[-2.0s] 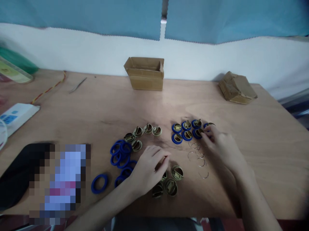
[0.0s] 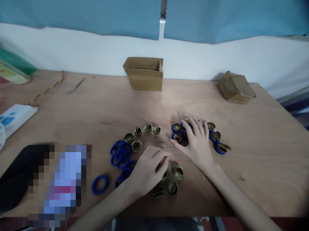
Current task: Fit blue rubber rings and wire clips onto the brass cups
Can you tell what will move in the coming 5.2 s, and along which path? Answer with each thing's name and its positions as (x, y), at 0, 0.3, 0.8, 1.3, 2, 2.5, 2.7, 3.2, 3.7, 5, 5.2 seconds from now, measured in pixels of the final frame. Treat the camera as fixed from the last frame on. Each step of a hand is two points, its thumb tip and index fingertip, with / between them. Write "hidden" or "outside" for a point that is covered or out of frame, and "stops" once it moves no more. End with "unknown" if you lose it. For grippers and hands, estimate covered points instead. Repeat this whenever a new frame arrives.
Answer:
brass cup: (178, 173) (178, 173) (178, 173) (178, 173) (178, 173) (178, 173) (178, 173) (178, 173) (178, 173) (175, 171) (174, 168)
left hand: (166, 157)/(171, 158) (166, 156)/(171, 158) (166, 157)/(171, 158) (166, 157)/(171, 158) (165, 157)/(171, 158) (165, 157)/(171, 158) (165, 157)/(171, 158) (163, 155)/(169, 156) (165, 158)/(171, 159) (154, 176)/(158, 165) (162, 177)/(164, 162)
right hand: (173, 138)/(181, 120) (173, 137)/(180, 121) (176, 135)/(180, 120) (182, 133)/(189, 117) (204, 133)/(200, 125) (206, 132)/(204, 135) (205, 133)/(202, 135) (191, 135)/(193, 124) (176, 140)/(174, 124) (179, 171)/(177, 175) (179, 171)/(175, 174)

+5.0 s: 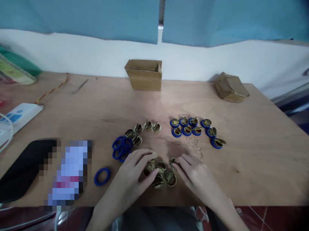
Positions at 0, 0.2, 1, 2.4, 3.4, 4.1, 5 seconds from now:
brass cup: (173, 164) (172, 158) (156, 150) (150, 139) (158, 138) (166, 146) (165, 148)
thin wire clip: hidden hidden hidden (185, 148) (168, 149) (170, 148) hidden
left hand: (153, 167)/(157, 157) (161, 168)/(163, 153) (159, 152)/(159, 144) (152, 131)/(156, 129) (158, 138)/(158, 131) (169, 154)/(166, 143) (162, 146)/(163, 144)
right hand: (177, 163)/(175, 167) (177, 161)/(173, 165) (195, 147)/(194, 145) (187, 150)/(192, 151) (168, 150)/(171, 150) (170, 153)/(174, 154) (169, 156)/(168, 159)

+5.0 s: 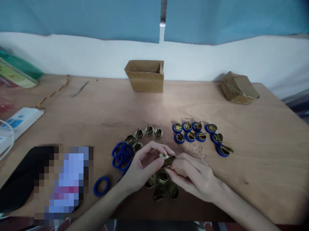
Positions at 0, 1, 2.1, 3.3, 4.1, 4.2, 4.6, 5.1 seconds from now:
brass cup: (168, 160) (166, 160) (169, 158) (116, 131) (131, 142) (130, 142) (155, 157) (164, 160)
blue rubber ring: hidden hidden hidden (132, 173) (133, 168) (141, 171) (168, 168) (163, 162)
left hand: (164, 158)/(165, 156) (163, 167)/(167, 160) (164, 159)/(162, 158) (118, 133)/(116, 121) (142, 147)/(137, 135) (143, 148)/(138, 135) (165, 167)/(165, 151) (165, 172)/(171, 152)
right hand: (171, 169)/(170, 173) (173, 168)/(167, 168) (171, 165)/(177, 161) (155, 158)/(157, 162) (137, 165)/(141, 161) (145, 164)/(149, 162) (169, 159)/(179, 162) (168, 153)/(176, 156)

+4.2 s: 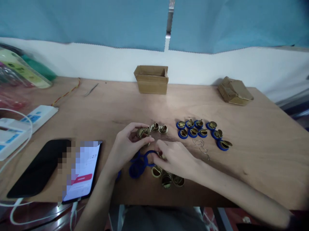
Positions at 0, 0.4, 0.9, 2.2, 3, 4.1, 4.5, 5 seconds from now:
brass cup: (142, 133) (164, 146) (172, 148) (169, 151) (174, 148) (169, 145) (171, 145) (171, 146)
blue rubber ring: (152, 158) (178, 150) (173, 148) (170, 149) (173, 146) (171, 141) (171, 143) (171, 147)
left hand: (154, 138)/(149, 128) (173, 154)/(173, 143) (174, 157)/(178, 142) (167, 148)/(171, 135) (171, 149)/(173, 136) (167, 145)/(170, 135) (171, 149)/(170, 145) (171, 149)/(170, 145)
right hand: (154, 153)/(158, 153) (177, 145)/(186, 149) (176, 141)/(182, 146) (175, 147)/(173, 149) (179, 148)/(172, 141) (177, 145)/(172, 143) (178, 142)/(174, 147) (179, 146)/(177, 148)

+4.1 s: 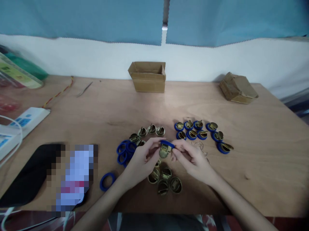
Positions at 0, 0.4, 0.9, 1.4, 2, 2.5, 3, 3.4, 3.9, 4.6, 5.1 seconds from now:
brass cup: (165, 150) (168, 150) (168, 151) (166, 137) stops
brass cup: hidden hidden hidden (157, 155) (156, 157) (157, 155) (173, 149) (168, 150) (165, 149) (170, 147) (171, 152)
blue rubber ring: (167, 145) (168, 147) (167, 151) (166, 138) stops
blue rubber ring: hidden hidden hidden hidden (136, 169) (136, 169) (164, 148) (162, 151) (163, 150) (169, 147) (170, 151)
left hand: (163, 150)/(167, 139) (168, 155)/(166, 150) (168, 154)/(166, 150) (151, 143)/(155, 141) (130, 184)/(128, 172) (137, 184)/(126, 171) (171, 154)/(165, 143) (171, 156)/(162, 144) (171, 158)/(164, 144) (165, 148)/(162, 138) (166, 148)/(170, 149)
right hand: (174, 151)/(168, 148) (174, 147)/(170, 152) (176, 152)/(174, 154) (174, 138)/(171, 138) (159, 161)/(159, 157) (157, 160)/(156, 151) (171, 153)/(167, 143) (170, 155)/(164, 144) (170, 152)/(164, 143) (175, 149)/(170, 139) (173, 152)/(165, 145)

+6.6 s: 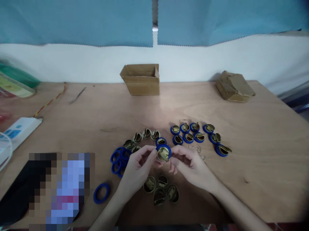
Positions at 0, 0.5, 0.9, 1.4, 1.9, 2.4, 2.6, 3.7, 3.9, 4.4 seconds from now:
brass cup: (163, 153) (164, 154) (165, 151) (163, 155) (162, 153) (153, 153) (155, 156) stops
blue rubber ring: (163, 151) (164, 152) (165, 150) (162, 156) (161, 158) (154, 156) (157, 156) stops
left hand: (160, 150)/(163, 155) (161, 151)/(163, 156) (163, 156)/(163, 152) (166, 162)/(164, 148) (165, 160)/(159, 158) (156, 153)/(158, 147) (158, 152)/(159, 153) (156, 153)/(156, 152) (156, 152)/(156, 152) (158, 154)/(158, 153)
right hand: (169, 158)/(166, 161) (167, 158)/(168, 162) (168, 155)/(168, 159) (167, 152)/(167, 161) (164, 155)/(167, 168) (213, 144)/(212, 146) (198, 151)/(199, 151) (193, 151)/(192, 155) (196, 150)/(195, 153) (189, 153)/(186, 151)

